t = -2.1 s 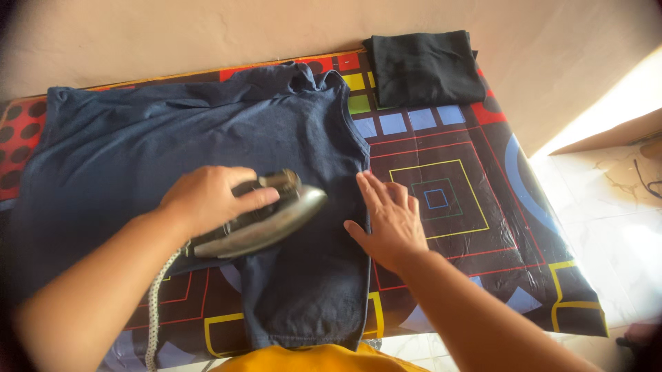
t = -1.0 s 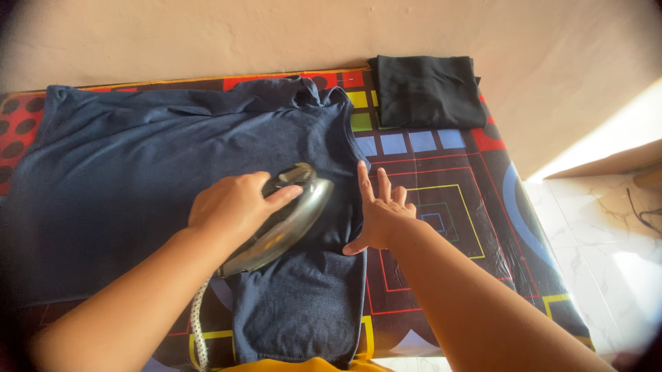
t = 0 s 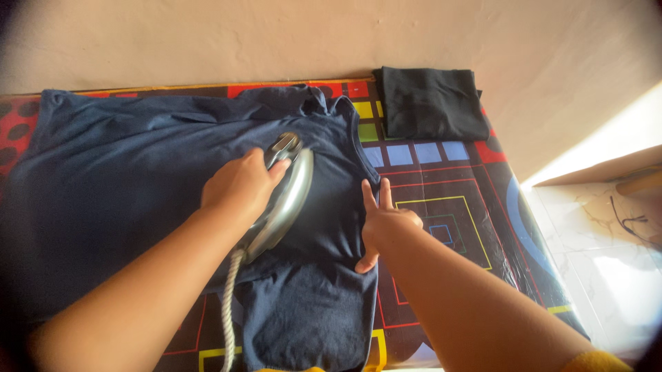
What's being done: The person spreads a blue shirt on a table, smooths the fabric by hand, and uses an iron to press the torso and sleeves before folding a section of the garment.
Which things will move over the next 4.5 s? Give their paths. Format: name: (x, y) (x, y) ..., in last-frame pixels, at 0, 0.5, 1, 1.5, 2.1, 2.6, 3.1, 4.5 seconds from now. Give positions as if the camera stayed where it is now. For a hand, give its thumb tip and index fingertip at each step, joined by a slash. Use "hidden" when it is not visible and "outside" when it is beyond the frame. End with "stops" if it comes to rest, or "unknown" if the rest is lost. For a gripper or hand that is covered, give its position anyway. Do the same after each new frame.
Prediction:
silver clothes iron with black handle: (277, 196) (136, 237) (216, 176) (185, 183) (149, 184) (135, 209) (65, 241) (49, 193)
left hand: (285, 162)/(258, 173) (137, 192)/(109, 215) (214, 145)/(203, 158) (176, 150)/(155, 164) (138, 148)/(115, 163) (117, 179)/(95, 194) (46, 204)/(22, 224) (28, 155)/(22, 181)
right hand: (360, 272)/(370, 181) (356, 283)/(362, 187) (267, 276)/(285, 190) (266, 278)/(285, 189) (266, 280)/(284, 192) (228, 255)/(252, 186) stops

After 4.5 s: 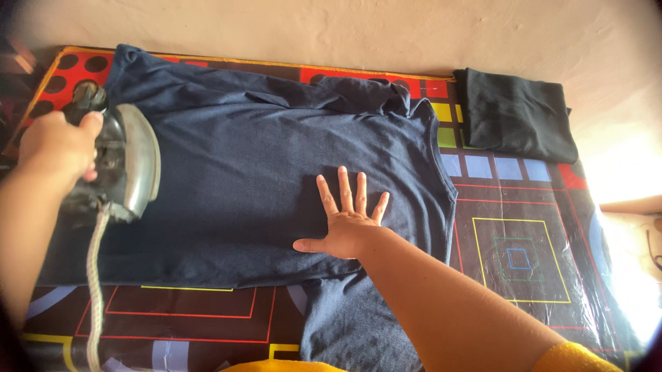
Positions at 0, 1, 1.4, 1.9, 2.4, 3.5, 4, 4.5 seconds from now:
silver clothes iron with black handle: (114, 157) (174, 184) (187, 181) (203, 163) (253, 152) (379, 175) (304, 199) (426, 202)
left hand: (100, 114)/(88, 141) (163, 144)/(149, 172) (180, 142)/(164, 166) (201, 121)/(189, 146) (258, 109)/(240, 132) (399, 144)/(369, 153) (324, 171)/(290, 177) (458, 187)/(410, 176)
right hand: (294, 250)/(320, 178) (294, 253)/(320, 179) (356, 207)/(367, 174) (406, 223)/(425, 190) (429, 231)/(446, 195) (443, 231)/(448, 196) (441, 219)/(471, 172) (457, 232)/(487, 184)

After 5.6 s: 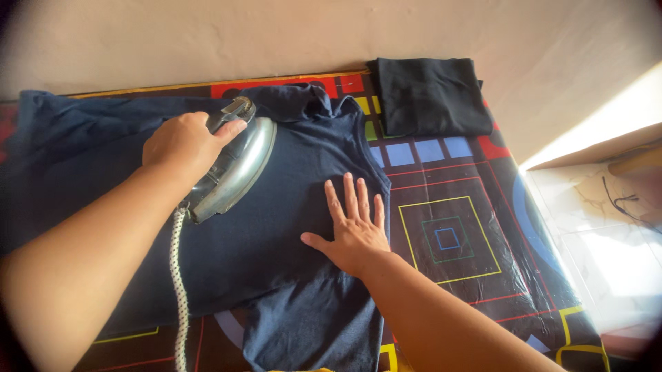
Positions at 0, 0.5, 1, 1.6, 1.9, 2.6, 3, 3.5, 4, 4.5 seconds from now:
silver clothes iron with black handle: (230, 160) (110, 218) (121, 211) (64, 199) (34, 235) outside outside (89, 257) (142, 231) (112, 219)
left hand: (245, 124)/(207, 143) (103, 171)/(70, 197) (108, 181)/(105, 196) (37, 163)/(13, 178) (7, 203)/outside outside outside (70, 227)/(40, 249) (133, 191)/(106, 212) (93, 183)/(65, 202)
right hand: (303, 237)/(330, 181) (301, 225)/(325, 181) (212, 223)/(212, 184) (207, 237)/(199, 199) (207, 237)/(197, 199) (214, 239)/(205, 202) (265, 237)/(266, 196) (286, 244)/(290, 203) stops

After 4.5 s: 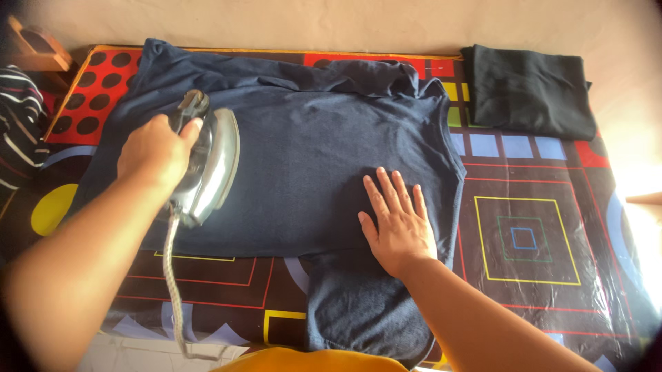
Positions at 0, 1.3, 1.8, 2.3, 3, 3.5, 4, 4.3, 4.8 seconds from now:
silver clothes iron with black handle: (205, 160) (89, 207) (122, 192) (180, 178) (260, 146) (312, 167) (352, 182) (378, 153) (386, 154)
left hand: (197, 124)/(170, 138) (62, 171)/(40, 193) (107, 157)/(90, 187) (172, 139)/(157, 166) (259, 103)/(241, 133) (315, 130)/(292, 152) (361, 144)/(332, 163) (395, 115)/(364, 131) (399, 116)/(371, 133)
right hand: (360, 214)/(368, 174) (299, 210)/(297, 173) (333, 203)/(338, 165) (374, 205)/(381, 168) (418, 210)/(428, 173) (445, 217)/(466, 178) (451, 213)/(474, 179) (457, 216)/(475, 179) (469, 223)/(474, 176)

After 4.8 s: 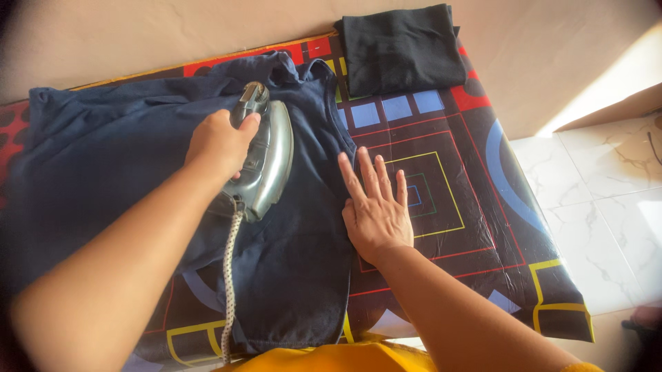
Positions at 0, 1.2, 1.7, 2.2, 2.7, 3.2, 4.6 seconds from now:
silver clothes iron with black handle: (259, 155) (141, 210) (174, 173) (100, 186) (85, 182) (42, 200) (63, 225)
left hand: (255, 117)/(239, 138) (135, 189)/(130, 195) (167, 142)/(150, 158) (76, 153)/(59, 172) (58, 152)/(42, 169) (16, 171)/outside (37, 187)/(23, 209)
right hand: (352, 204)/(346, 157) (275, 182)/(288, 136) (250, 195)/(259, 160) (248, 199)/(256, 162) (185, 209)/(180, 173) (184, 213)/(178, 177) (221, 214)/(220, 178)

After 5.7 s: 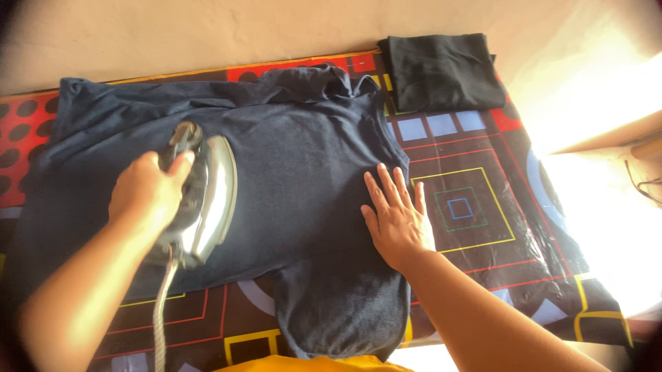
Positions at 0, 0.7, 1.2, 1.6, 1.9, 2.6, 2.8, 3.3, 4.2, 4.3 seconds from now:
silver clothes iron with black handle: (201, 194) (257, 158) (328, 190) (298, 190) (198, 223) (50, 239) (30, 245) (70, 210) (187, 200) (189, 195)
left hand: (189, 156)/(163, 176) (258, 115)/(232, 133) (336, 160)/(304, 169) (306, 166)/(277, 162) (198, 181)/(161, 186) (25, 205)/outside (11, 203)/outside (61, 181)/(42, 183) (186, 171)/(161, 184) (192, 163)/(174, 174)
right hand: (364, 208)/(369, 172) (393, 208)/(399, 171) (394, 212)/(404, 172) (407, 213)/(407, 172) (389, 211)/(388, 158) (270, 215)/(269, 179) (271, 216)/(268, 180) (275, 218)/(273, 183) (316, 215)/(311, 180) (322, 216)/(316, 181)

